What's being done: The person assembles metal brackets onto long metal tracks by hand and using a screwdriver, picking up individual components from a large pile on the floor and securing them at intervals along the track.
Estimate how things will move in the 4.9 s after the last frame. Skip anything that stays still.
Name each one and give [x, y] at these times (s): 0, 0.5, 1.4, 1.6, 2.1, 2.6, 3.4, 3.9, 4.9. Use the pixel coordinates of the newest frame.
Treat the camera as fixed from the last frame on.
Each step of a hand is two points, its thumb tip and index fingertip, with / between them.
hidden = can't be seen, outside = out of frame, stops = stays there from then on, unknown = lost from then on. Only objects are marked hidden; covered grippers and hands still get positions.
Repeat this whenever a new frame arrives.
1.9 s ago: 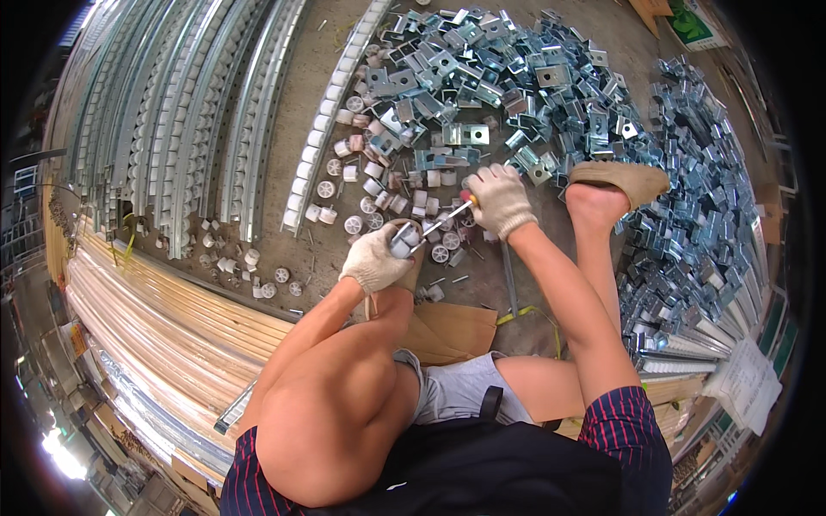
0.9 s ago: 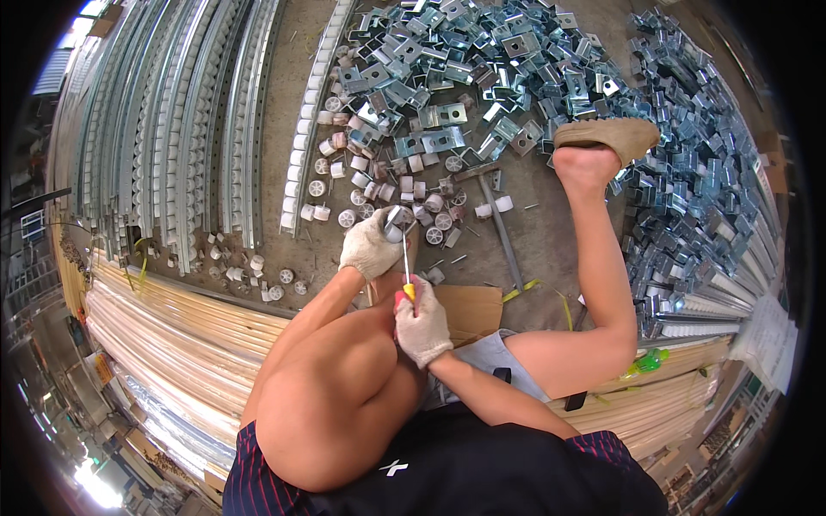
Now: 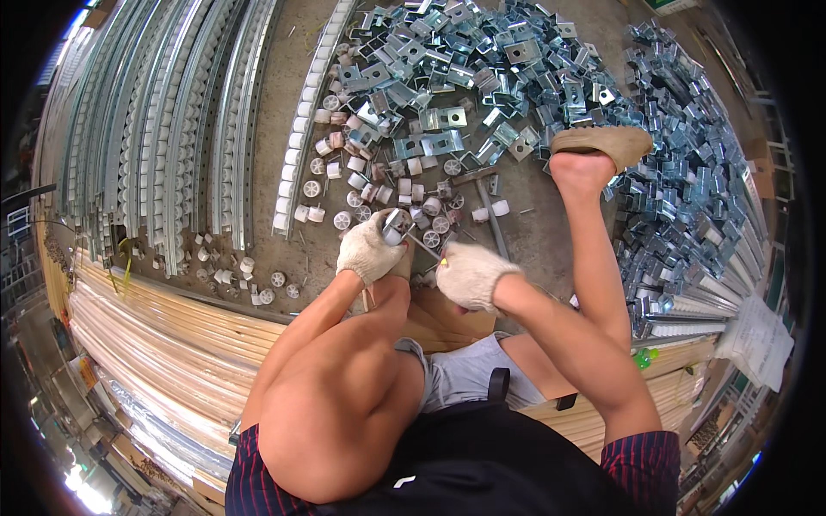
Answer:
yellow and dark blue screwdriver: [435, 254] [401, 272] [425, 284] [425, 275] [475, 260] [462, 253] stops
metal track with white rollers: [394, 230] [391, 226] [387, 236] [394, 236] [385, 237] [377, 242] [398, 233] [393, 239] [391, 257]
metal bracket with hole: hidden hidden hidden hidden hidden hidden [458, 148] [441, 217] [413, 231]
left hand: [408, 239]/[395, 217] [407, 232]/[394, 214] [400, 251]/[388, 221] [405, 250]/[395, 217] [395, 258]/[380, 231] [402, 255]/[379, 231] [417, 249]/[395, 227] [412, 254]/[394, 229] [401, 272]/[394, 228]
right hand: [436, 280]/[437, 281] [400, 284]/[398, 284] [432, 300]/[434, 301] [421, 300]/[422, 309] [467, 276]/[470, 268] [459, 181]/[454, 162] [473, 150]/[475, 137] [441, 199]/[450, 204] [415, 196]/[415, 202]

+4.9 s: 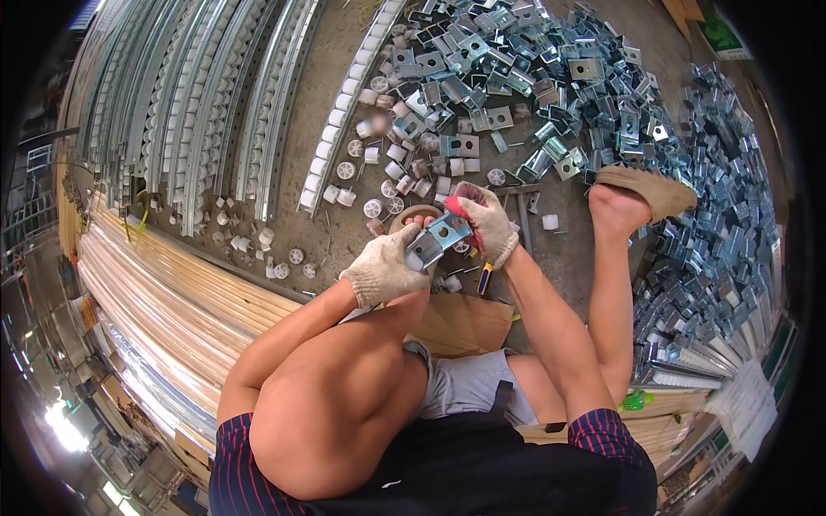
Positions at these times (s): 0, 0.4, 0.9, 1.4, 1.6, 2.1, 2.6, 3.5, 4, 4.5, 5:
hammer with gray handle: [524, 226] [524, 226] [524, 226] [524, 226] [527, 235] [556, 230] [503, 253] [499, 253] [518, 223] [516, 243] [516, 243]
metal track with white rollers: [417, 257] [420, 261] [420, 257] [418, 252] [418, 253] [419, 257] [421, 259] [414, 257] [361, 263] [434, 267] [684, 154]
metal bracket with hole: [444, 233] [442, 241] [439, 241] [446, 228] [447, 229] [446, 233] [443, 241] [436, 237] [405, 216] [612, 110] hidden
left hand: [425, 275]/[425, 227] [433, 277]/[428, 226] [435, 279]/[434, 228] [435, 276]/[434, 226] [440, 276]/[438, 229] [435, 278]/[428, 224] [433, 279]/[428, 229] [428, 277]/[420, 242] [376, 286]/[358, 260] [422, 288]/[408, 253] [477, 253]/[491, 205]
right hand: [452, 198]/[451, 203] [448, 216]/[452, 216] [439, 215]/[442, 218] [521, 248]/[541, 238] [522, 263]/[538, 247] [560, 263]/[547, 252] [545, 281]/[535, 257] [531, 283]/[523, 263] [525, 262]/[537, 234] [454, 293]/[447, 261] [568, 293]/[561, 292]

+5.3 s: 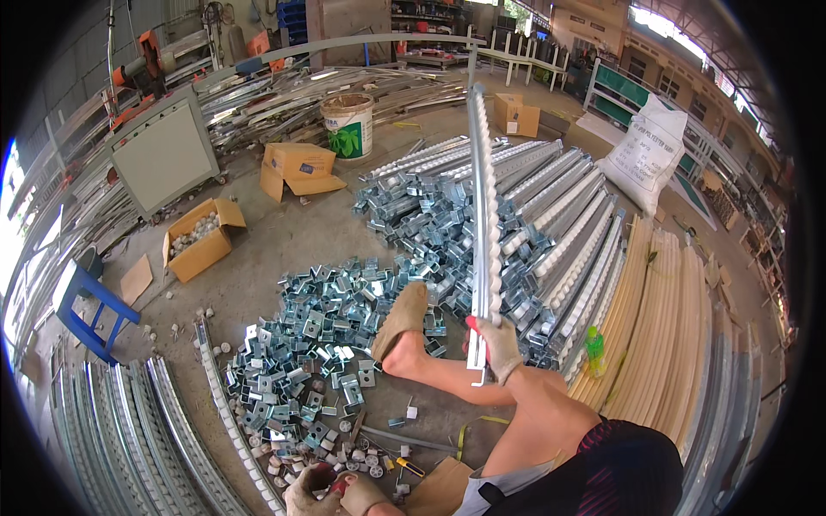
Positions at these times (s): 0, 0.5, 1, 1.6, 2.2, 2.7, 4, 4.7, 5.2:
metal track with white rollers: [487, 226] [526, 179] hidden hidden hidden hidden hidden hidden hidden
metal bracket with hole: [476, 94] [556, 120] hidden hidden hidden hidden hidden hidden hidden
metal track with white rollers: hidden hidden hidden hidden [191, 481] [192, 483] outside [326, 477] [343, 495]
metal bracket with hole: hidden hidden hidden hidden hidden hidden hidden [352, 414] [344, 474]
left hand: [338, 484]/[325, 467] [342, 491]/[331, 477] [325, 487]/[317, 478] outside outside outside outside [341, 473]/[320, 473] [360, 493]/[333, 473]
right hand: [473, 318]/[471, 321] [500, 198]/[488, 206] [527, 205]/[532, 208] [457, 313]/[453, 304] [440, 342]/[435, 338] [435, 351]/[431, 346] [348, 421]/[344, 413] [359, 419]/[359, 417] [330, 450]/[334, 455]

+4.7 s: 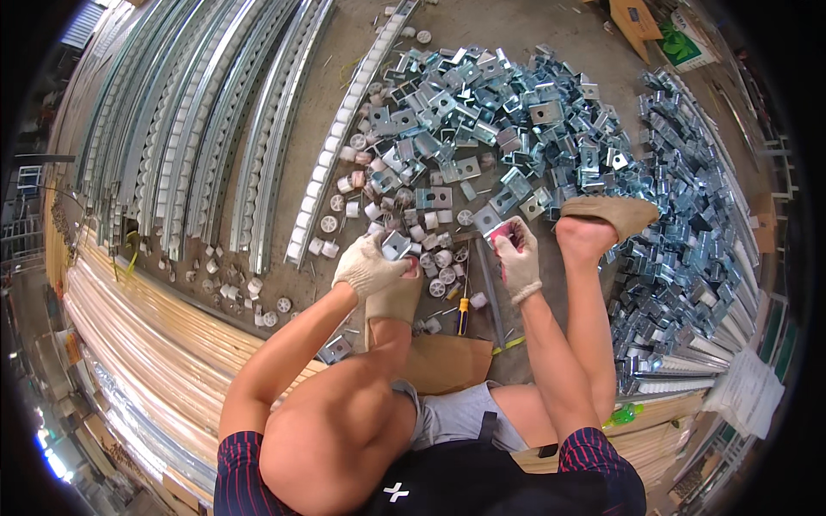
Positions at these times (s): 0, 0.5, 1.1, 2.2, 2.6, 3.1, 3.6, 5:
hammer with gray handle: [488, 277] [488, 277] [488, 277] [488, 277] [488, 277] [488, 277] [488, 277] [470, 274]
metal track with white rollers: [392, 249] [394, 290] [397, 292] [392, 292] [389, 292] [364, 328] [360, 340] [358, 346]
metal bracket with hole: [492, 224] [419, 270] [422, 265] [409, 270] [411, 268] [419, 273] [435, 259] [422, 275]
left hand: [415, 264]/[388, 236] [415, 310]/[410, 258] [414, 309]/[408, 262] [414, 308]/[396, 262] [417, 306]/[392, 262] [423, 305]/[418, 262] [430, 302]/[417, 264] [427, 309]/[420, 264]
right hand: [492, 237]/[493, 235] [437, 234]/[432, 242] [441, 215]/[448, 243] [412, 236]/[402, 238] [408, 237]/[402, 240] [423, 243]/[419, 248] [472, 244]/[475, 241] [505, 290]/[491, 271]

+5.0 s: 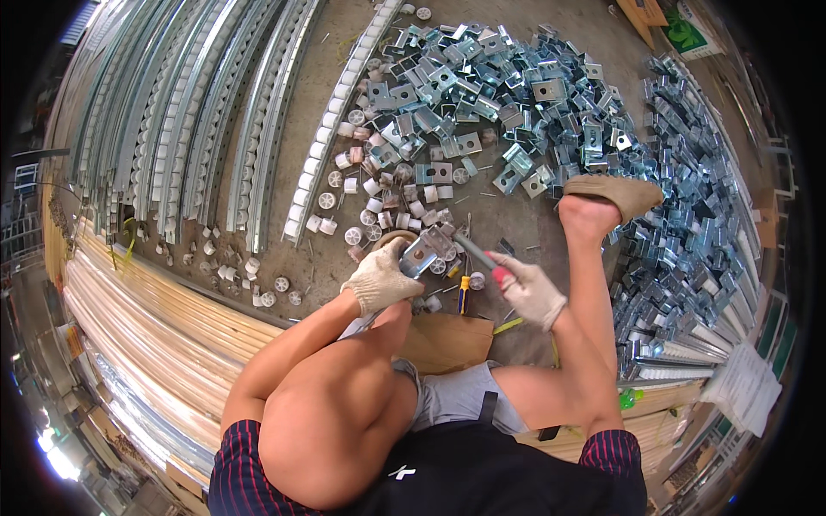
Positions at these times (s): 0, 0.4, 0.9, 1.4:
hammer with gray handle: [474, 250] [490, 247] [517, 226] [449, 261]
metal bracket with hole: [423, 252] [420, 250] [431, 244] [405, 270]
left hand: [428, 286]/[422, 241] [427, 282]/[416, 239] [435, 279]/[416, 239] [410, 300]/[396, 264]
right hand: [508, 268]/[494, 249] [514, 273]/[502, 256] [510, 268]/[497, 249] [486, 275]/[469, 257]

